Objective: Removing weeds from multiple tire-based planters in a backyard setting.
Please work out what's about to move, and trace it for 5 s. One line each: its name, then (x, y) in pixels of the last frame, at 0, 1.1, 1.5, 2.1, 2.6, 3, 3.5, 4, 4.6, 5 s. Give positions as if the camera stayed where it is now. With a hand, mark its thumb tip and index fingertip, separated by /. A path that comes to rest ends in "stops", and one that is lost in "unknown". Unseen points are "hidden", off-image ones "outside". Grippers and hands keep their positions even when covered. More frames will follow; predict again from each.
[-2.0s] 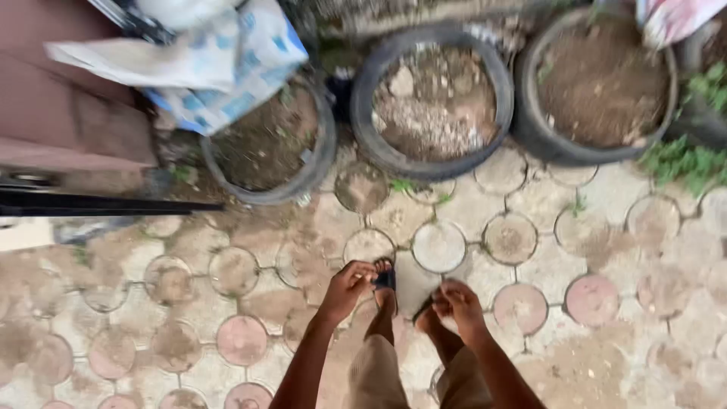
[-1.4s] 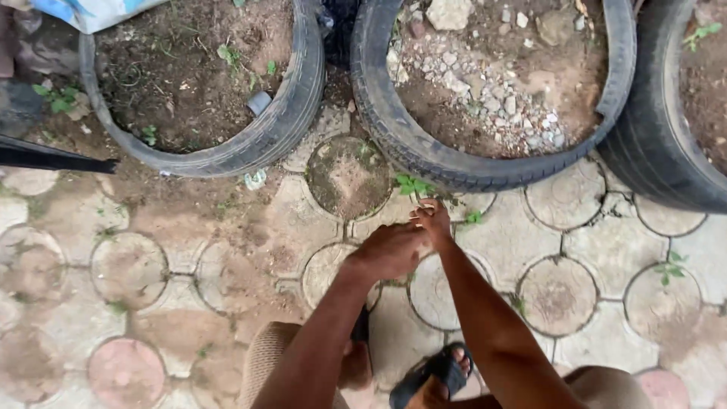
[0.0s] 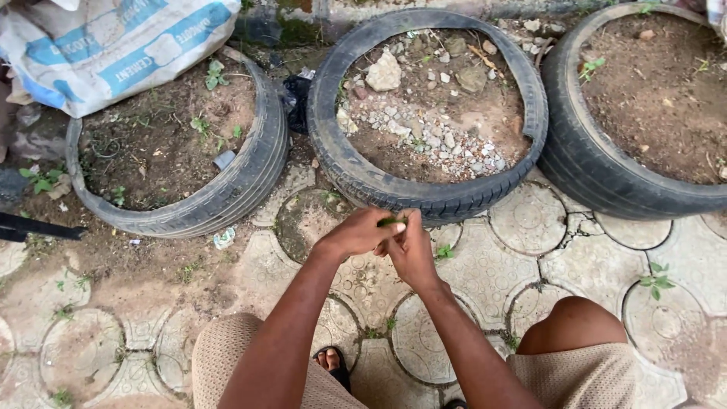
bunch of green weeds: (390, 222) (392, 202) (385, 190) (380, 186) (386, 202) (388, 212) (384, 204) (389, 205) (382, 204) (400, 209)
left hand: (399, 230)/(394, 237) (392, 218)/(377, 215) (378, 200)/(376, 202) (365, 199)/(361, 195) (357, 215)/(363, 210) (368, 225)/(370, 223) (375, 220)/(368, 223) (371, 216)/(367, 209) (368, 214)/(367, 210) (407, 198)/(402, 210)
right hand: (389, 229)/(398, 223) (425, 250)/(430, 252) (379, 212)/(380, 219) (380, 317)/(395, 313) (378, 304)/(386, 311) (372, 236)/(372, 243) (382, 215)/(373, 225) (360, 337)/(373, 332) (383, 260)/(383, 269) (405, 210)/(401, 208)

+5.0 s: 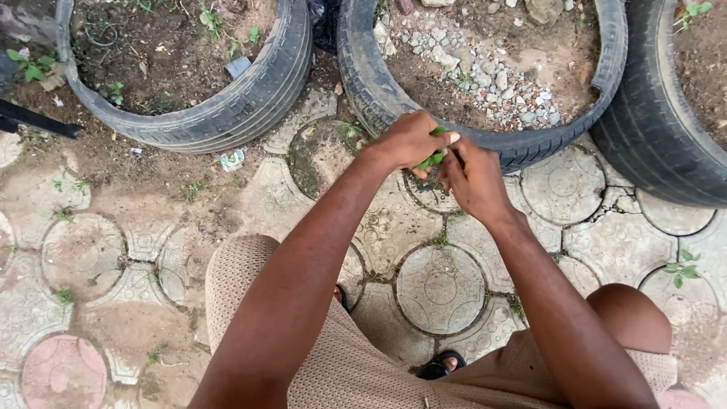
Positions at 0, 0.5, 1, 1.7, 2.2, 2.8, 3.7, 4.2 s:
bunch of green weeds: (434, 153) (431, 124) (428, 124) (433, 130) (344, 53) (327, 52) (364, 89) (379, 91)
left hand: (454, 139)/(444, 153) (431, 130)/(449, 134) (435, 135)/(445, 138) (464, 127)/(439, 147) (355, 57)/(347, 49) (332, 59)/(345, 60) (358, 98)/(358, 99) (402, 103)/(394, 95)
right hand: (448, 153)/(443, 150) (438, 227)/(457, 249) (434, 240)/(443, 235) (445, 138)/(440, 149) (368, 177)/(372, 183) (348, 199)/(356, 197) (361, 100)/(374, 107) (499, 181)/(505, 186)

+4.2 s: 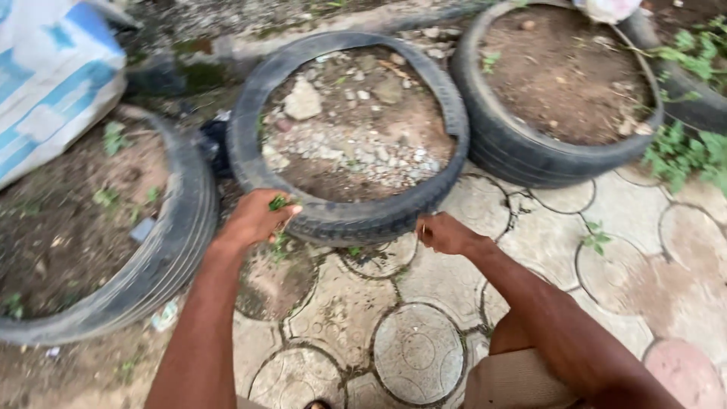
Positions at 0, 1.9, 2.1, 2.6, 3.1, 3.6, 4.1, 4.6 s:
bunch of green weeds: (277, 206) outside outside outside (498, 64) (505, 60) outside outside
left hand: (300, 208)/(293, 203) outside outside outside (507, 57)/(501, 66) (515, 55)/(516, 63) outside/(625, 11) outside
right hand: (412, 234)/(419, 235) outside outside (614, 114)/(613, 110) (474, 55)/(486, 46) (489, 77)/(495, 88) outside outside/(723, 45)

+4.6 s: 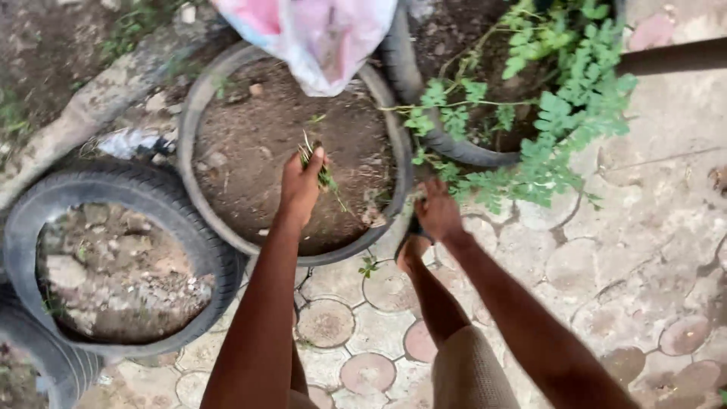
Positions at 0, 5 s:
bunch of green weeds: (319, 172) outside
left hand: (321, 152)/(327, 162) outside
right hand: (417, 201)/(423, 184) outside

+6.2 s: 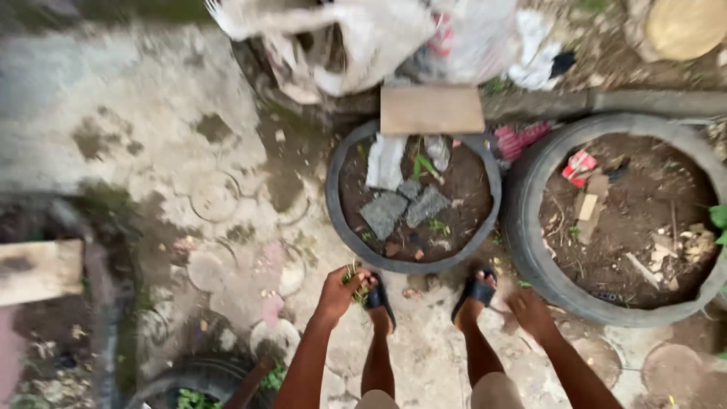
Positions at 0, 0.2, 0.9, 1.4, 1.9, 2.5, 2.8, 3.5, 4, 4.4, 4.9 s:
bunch of green weeds: (358, 285) (376, 278) (382, 278) (395, 251) (390, 275) (412, 246) (402, 254) (359, 258) (336, 270) (322, 296) (366, 257)
left hand: (360, 276)/(363, 278) (383, 270)/(387, 270) (388, 274)/(392, 273) (398, 243)/(402, 243) (395, 270)/(398, 270) (410, 235)/(416, 241) (407, 245)/(412, 253) (356, 250)/(370, 254) (334, 265)/(340, 266) (324, 293)/(330, 293) (364, 257)/(372, 260)
right hand: (510, 296)/(511, 302) (453, 221)/(451, 225) (432, 148)/(432, 155) (427, 187)/(428, 195) (427, 159)/(427, 168) (425, 221)/(424, 229) (414, 252)/(412, 250) (357, 259)/(352, 247) (364, 164)/(375, 163) (373, 173)/(380, 172) (374, 263)/(373, 262)

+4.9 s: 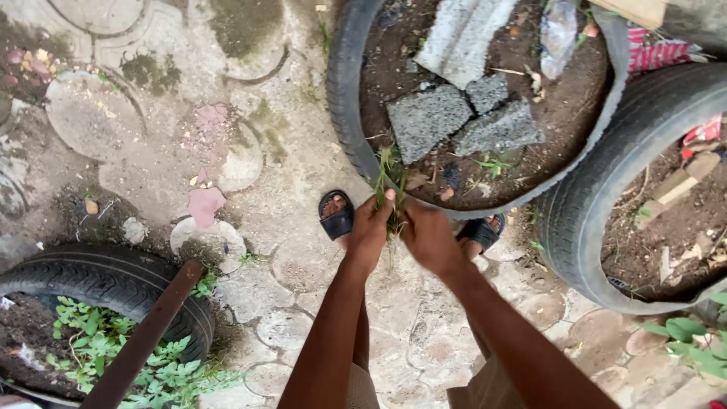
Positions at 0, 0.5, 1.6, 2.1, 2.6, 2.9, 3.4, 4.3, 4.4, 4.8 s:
bunch of green weeds: (391, 195) (395, 221) (429, 219) (463, 233) (414, 227) (413, 230) (425, 222) (362, 232) (357, 234) (367, 237)
left hand: (389, 195)/(397, 200) (400, 213)/(404, 222) (439, 216)/(441, 220) (467, 225)/(469, 234) (423, 223)/(420, 227) (421, 224)/(423, 227) (434, 219)/(435, 220) (367, 220)/(374, 228) (364, 223)/(372, 229) (372, 225)/(379, 230)
right hand: (408, 217)/(407, 213) (496, 184)/(502, 189) (499, 169)/(493, 173) (474, 249)/(475, 236) (478, 213)/(475, 212) (494, 166)/(511, 172) (500, 190)/(494, 198) (396, 166)/(396, 150) (396, 163)/(397, 156) (406, 188)/(407, 199)

